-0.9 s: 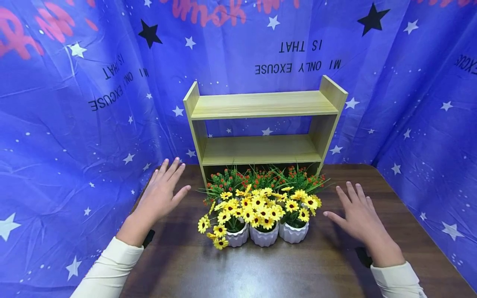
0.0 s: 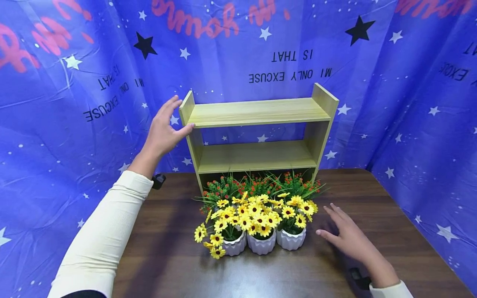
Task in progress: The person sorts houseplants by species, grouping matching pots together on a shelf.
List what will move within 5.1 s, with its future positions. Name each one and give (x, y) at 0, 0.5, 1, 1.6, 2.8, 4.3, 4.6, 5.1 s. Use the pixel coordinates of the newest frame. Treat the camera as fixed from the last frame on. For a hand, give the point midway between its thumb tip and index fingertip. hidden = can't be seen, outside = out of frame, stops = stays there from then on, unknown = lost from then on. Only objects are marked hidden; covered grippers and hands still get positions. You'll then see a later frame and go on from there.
yellow daisies in white ribbed pot: (293, 224) (293, 224) (293, 224) (293, 223) (292, 218) (304, 140) (309, 118) (312, 100)
right hand: (322, 221) (315, 224) (303, 232) (296, 229) (296, 225) (310, 151) (314, 130) (317, 112)

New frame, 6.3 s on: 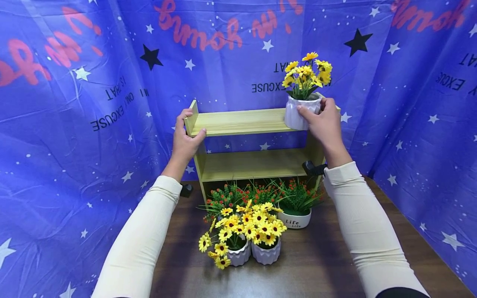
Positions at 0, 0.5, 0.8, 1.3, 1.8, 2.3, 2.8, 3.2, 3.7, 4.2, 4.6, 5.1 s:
right hand: (310, 104) (307, 101) (306, 100) (312, 105) (315, 149) (304, 190) (295, 211) (287, 228) (275, 243) (272, 242) (269, 240) (268, 239)

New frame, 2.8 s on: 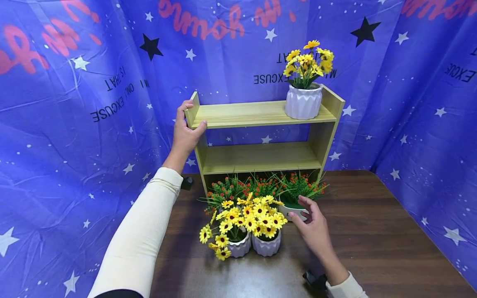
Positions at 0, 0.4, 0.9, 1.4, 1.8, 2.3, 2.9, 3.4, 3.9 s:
dense yellow daisies in white ribbed pot: (265, 228) (265, 228) (265, 228) (265, 228) (264, 226) (263, 224) (264, 217) (270, 205) (278, 188)
right hand: (296, 205) (288, 222) (276, 236) (273, 236) (270, 233) (269, 232) (270, 226) (277, 216) (285, 198)

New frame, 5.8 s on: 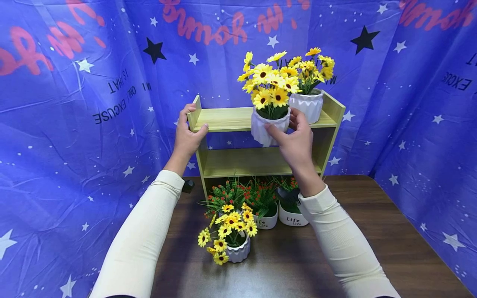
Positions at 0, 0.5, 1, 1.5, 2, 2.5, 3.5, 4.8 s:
dense yellow daisies in white ribbed pot: (270, 100) (266, 96) (263, 91) (261, 88) stops
right hand: (275, 116) (270, 111) (267, 104) (266, 100) (266, 100) (278, 118) (287, 188) (272, 222)

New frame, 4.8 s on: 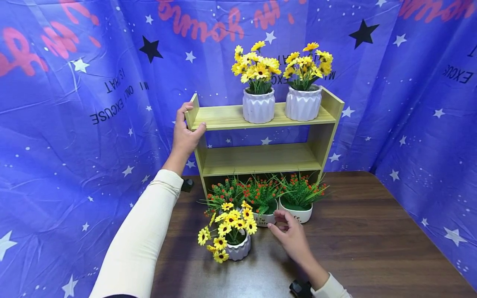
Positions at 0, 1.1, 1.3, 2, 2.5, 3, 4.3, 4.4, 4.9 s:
drooping yellow daisies in white ribbed pot: (233, 233) (233, 233) (233, 233) (228, 233) (224, 233) (223, 231) (242, 179) (245, 172) (246, 135)
right hand: (271, 220) (250, 238) (245, 243) (237, 240) (232, 236) (231, 236) (250, 188) (253, 180) (253, 142)

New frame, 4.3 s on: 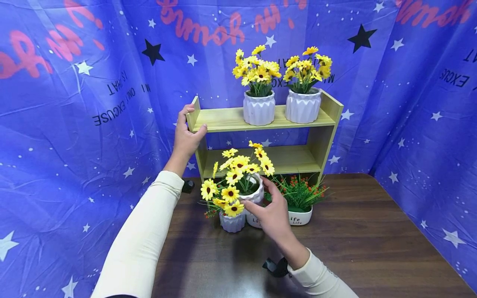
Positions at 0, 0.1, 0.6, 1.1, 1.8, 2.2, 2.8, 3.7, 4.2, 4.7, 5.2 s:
drooping yellow daisies in white ribbed pot: (243, 180) (246, 173) (247, 137) (229, 118) (220, 103) (217, 99) stops
right hand: (251, 189) (253, 181) (253, 143) (239, 123) (229, 109) (226, 105) (228, 104) (316, 165) (333, 191) (317, 206) (309, 210)

